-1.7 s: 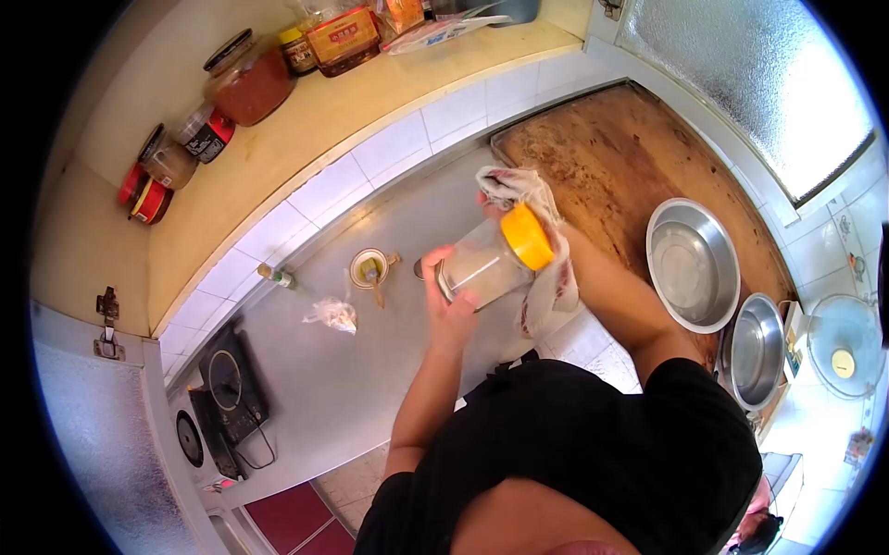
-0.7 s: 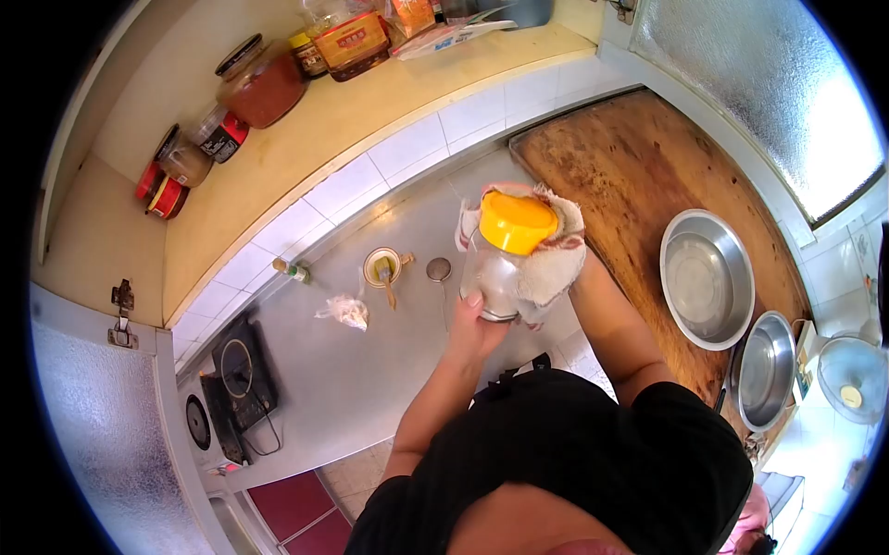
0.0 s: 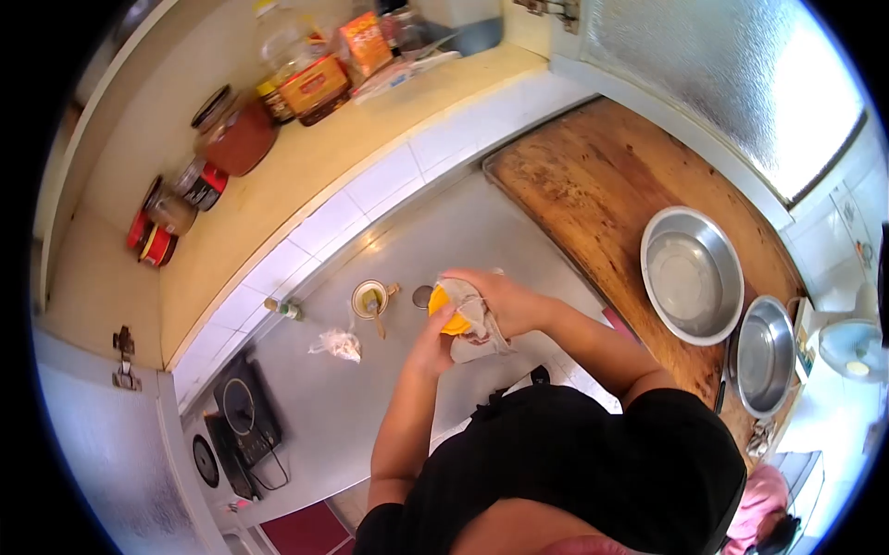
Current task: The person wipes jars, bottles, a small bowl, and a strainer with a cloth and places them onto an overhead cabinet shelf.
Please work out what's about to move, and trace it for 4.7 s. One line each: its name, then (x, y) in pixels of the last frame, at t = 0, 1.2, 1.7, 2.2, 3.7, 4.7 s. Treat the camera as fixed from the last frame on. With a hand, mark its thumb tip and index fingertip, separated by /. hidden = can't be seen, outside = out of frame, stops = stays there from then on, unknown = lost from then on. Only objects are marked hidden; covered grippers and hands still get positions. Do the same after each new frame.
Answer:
glass jar with yellow lid: (450, 314) (510, 303) (509, 325) (509, 331) (462, 326) (446, 379)
white cloth with red pattern: (475, 319) (540, 316) (534, 322) (538, 323) (481, 344) hidden
left hand: (449, 302)/(469, 292) (539, 308)/(511, 278) (537, 337)/(518, 300) (517, 344)/(516, 303) (463, 337)/(432, 322) (440, 407)/(410, 398)
right hand: (472, 338)/(447, 278) (526, 291)/(519, 290) (510, 306)/(504, 307) (543, 304)/(515, 287) (457, 301)/(447, 314) (405, 373)/(409, 389)

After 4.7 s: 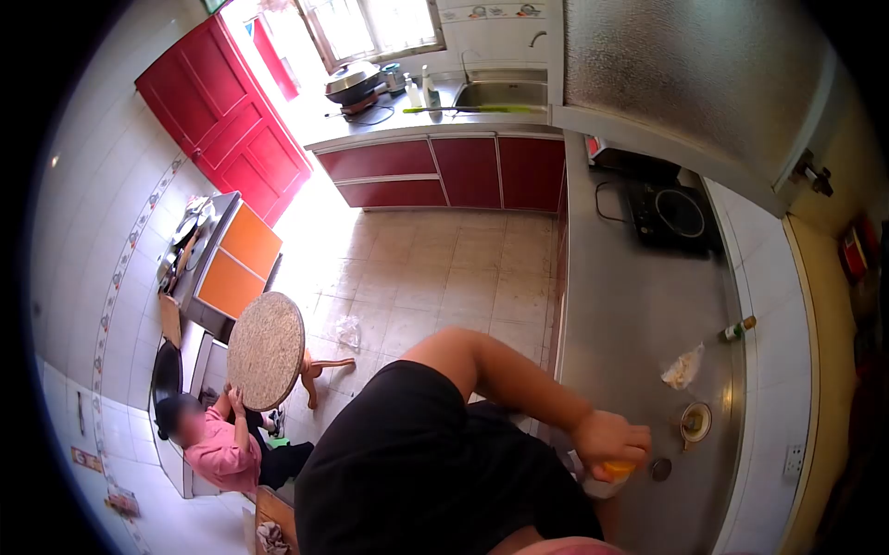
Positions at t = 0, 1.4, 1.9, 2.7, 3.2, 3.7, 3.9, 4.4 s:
glass jar with yellow lid: (608, 475) (765, 391) (864, 269) (866, 278) (867, 285) (859, 275) (860, 282) hidden
white cloth with red pattern: hidden (636, 533) (603, 542) (610, 528) (583, 516) (600, 505) (600, 512) (820, 488)
left hand: (606, 481)/(634, 466) (777, 387)/(811, 358) unknown
right hand: (635, 435)/(620, 425) outside/(672, 538) outside/(638, 551) (631, 547)/(646, 533) (600, 525)/(616, 525) (581, 496)/(608, 498) (613, 509)/(616, 513) (817, 480)/(833, 484)

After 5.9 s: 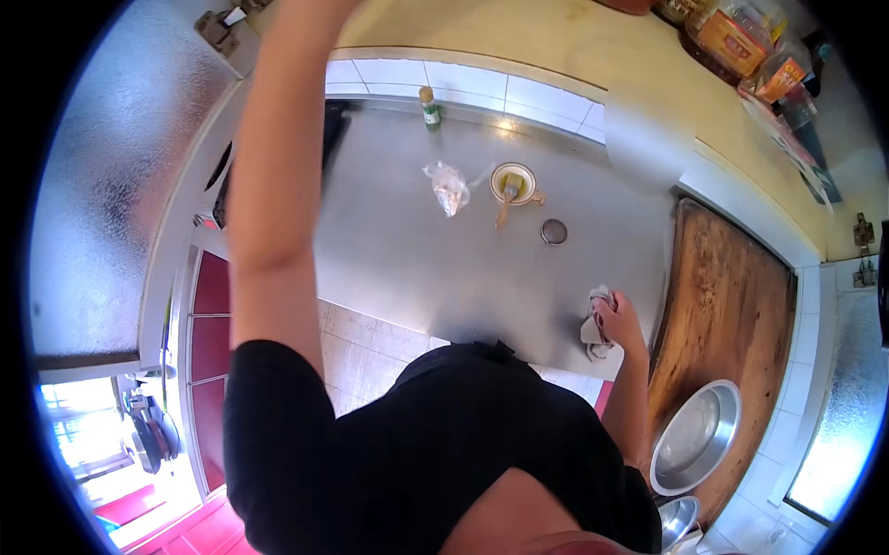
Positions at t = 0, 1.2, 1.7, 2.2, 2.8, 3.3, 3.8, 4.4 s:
white cloth with red pattern: (597, 325) (522, 305) (555, 324) (538, 326) (488, 351) (517, 330) (519, 330) (532, 329)
small clear plastic bag of food: (447, 187) (536, 250) (558, 307) (567, 295) (554, 283) outside stops
left hand: outside (517, 273)/(524, 260) (562, 308)/(574, 298) (560, 298)/(568, 289) (536, 267)/(541, 273) outside outside outside
right hand: (599, 303)/(603, 305) (544, 301)/(567, 272) (596, 304)/(581, 292) (571, 317)/(567, 303) (517, 321)/(496, 325) (541, 312)/(519, 317) (550, 314)/(528, 318) (570, 316)/(549, 319)

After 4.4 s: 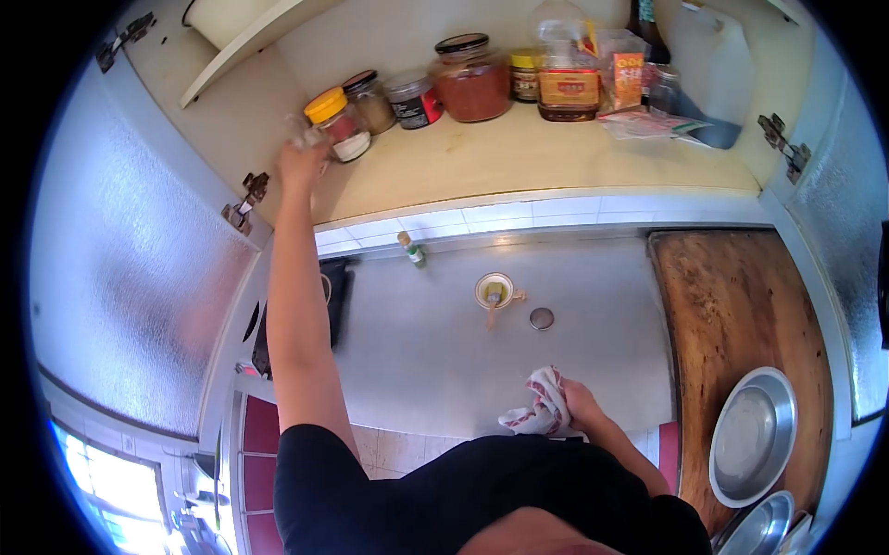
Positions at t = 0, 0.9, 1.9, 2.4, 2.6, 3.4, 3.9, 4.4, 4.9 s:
white cloth with red pattern: (539, 404) (597, 346) (597, 346) (596, 343) (610, 347) (574, 383) (562, 431) (605, 386) (576, 397)
small bowl with oil brush: (495, 291) (495, 291) (495, 291) (495, 291) (495, 290) (540, 369) (555, 389) (489, 349) (391, 138)
left hand: (318, 145)/(305, 143) (509, 107)/(516, 80) (398, 287)/(392, 282) (482, 301)/(485, 301) (486, 302)/(486, 301) (518, 367)/(525, 361) (540, 377)/(549, 372) (464, 346)/(471, 337) (354, 153)/(358, 156)
right hand: (556, 377)/(539, 386) (601, 369)/(604, 362) (583, 372)/(585, 367) (592, 358)/(603, 340) (621, 351)/(617, 340) (586, 363)/(573, 352) (566, 380)/(554, 376) (616, 353)/(596, 357) (585, 369)/(573, 368)

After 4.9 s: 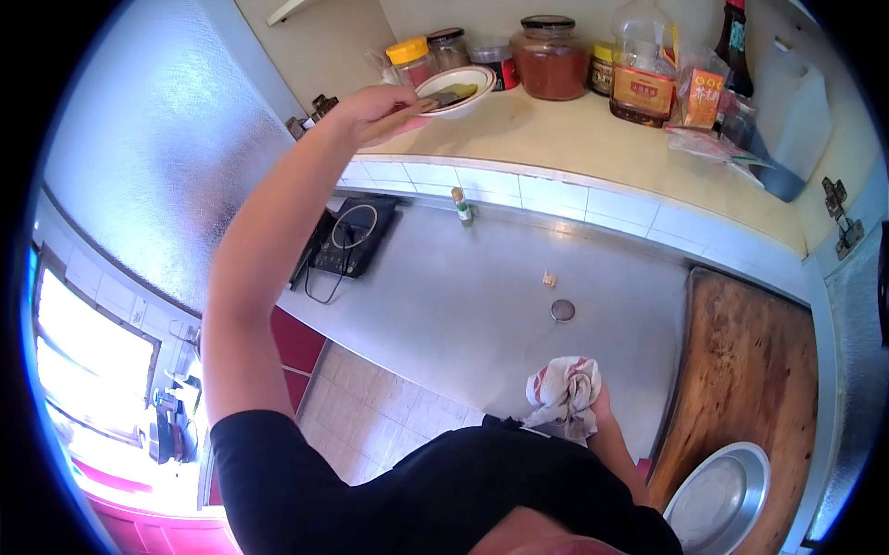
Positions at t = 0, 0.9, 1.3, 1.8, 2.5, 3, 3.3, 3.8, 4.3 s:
white cloth with red pattern: (564, 395) (583, 396) (572, 391) (577, 392) (580, 394) (546, 395) (599, 395) (604, 387) (625, 357)
small bowl with oil brush: (454, 92) (473, 96) (482, 91) (471, 86) hidden hidden hidden hidden hidden
small metal mesh strainer: (563, 309) (563, 309) (563, 309) (563, 309) (563, 309) (563, 309) (563, 309) (549, 297) (501, 294)
left hand: (417, 97)/(420, 101) (448, 100)/(451, 102) (502, 103)/(459, 47) (496, 96)/(444, 55) (515, 93)/(469, 36) (540, 384)/(549, 383) (541, 344)/(540, 326) (528, 336)/(539, 327) (483, 334)/(491, 323)
right hand: (582, 372)/(571, 367) (613, 375)/(599, 370) (602, 368)/(583, 363) (606, 371)/(590, 366) (612, 375)/(592, 368) (545, 382)/(547, 373) (608, 377)/(609, 373) (619, 371)/(619, 367) (623, 358)/(636, 341)

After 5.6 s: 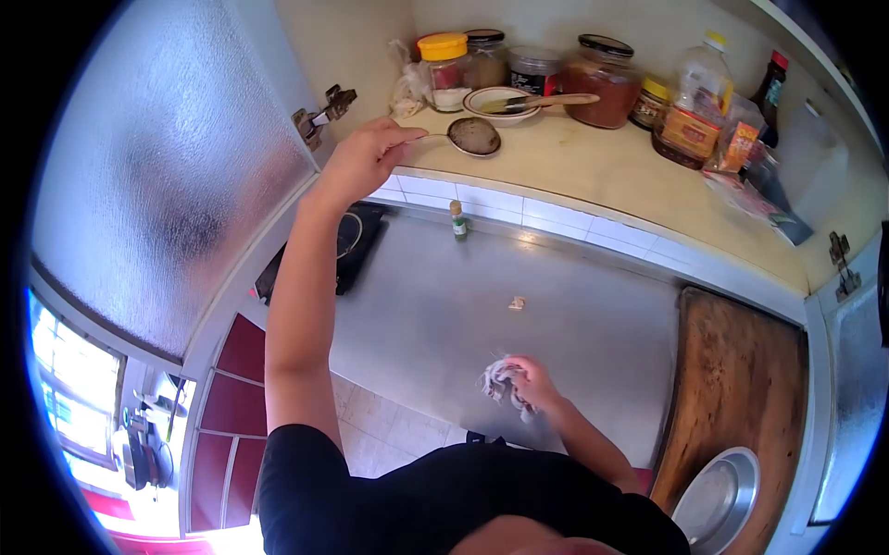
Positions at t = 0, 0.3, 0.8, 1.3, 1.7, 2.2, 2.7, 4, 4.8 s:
white cloth with red pattern: (507, 386) (535, 392) (538, 398) (540, 401) (544, 403) (546, 401) (544, 398) (554, 346) (595, 380)
small bowl with oil brush: (501, 104) (501, 104) (501, 104) (501, 104) (529, 110) (539, 117) stops
small metal mesh strainer: (474, 136) (490, 137) (535, 135) (476, 136) (478, 137) (473, 136) (485, 111) stops
small green bottle with gold cap: (458, 221) (458, 221) (458, 221) (458, 221) (458, 221) (458, 221) (458, 221) (473, 269) (576, 378)
left hand: (402, 150)/(422, 135) (422, 141)/(439, 130) (469, 142)/(482, 128) (415, 121)/(433, 106) (470, 111)/(480, 92) (417, 138)/(428, 120) (432, 113)/(425, 111) (483, 284)/(478, 272) (570, 394)/(573, 367)
right hand: (515, 375)/(506, 362) (554, 385)/(544, 371) (561, 395)/(553, 381) (563, 398)/(555, 383) (568, 400)/(561, 384) (572, 399)/(566, 383) (570, 395)/(563, 380) (576, 343)/(569, 333) (604, 341)/(587, 340)

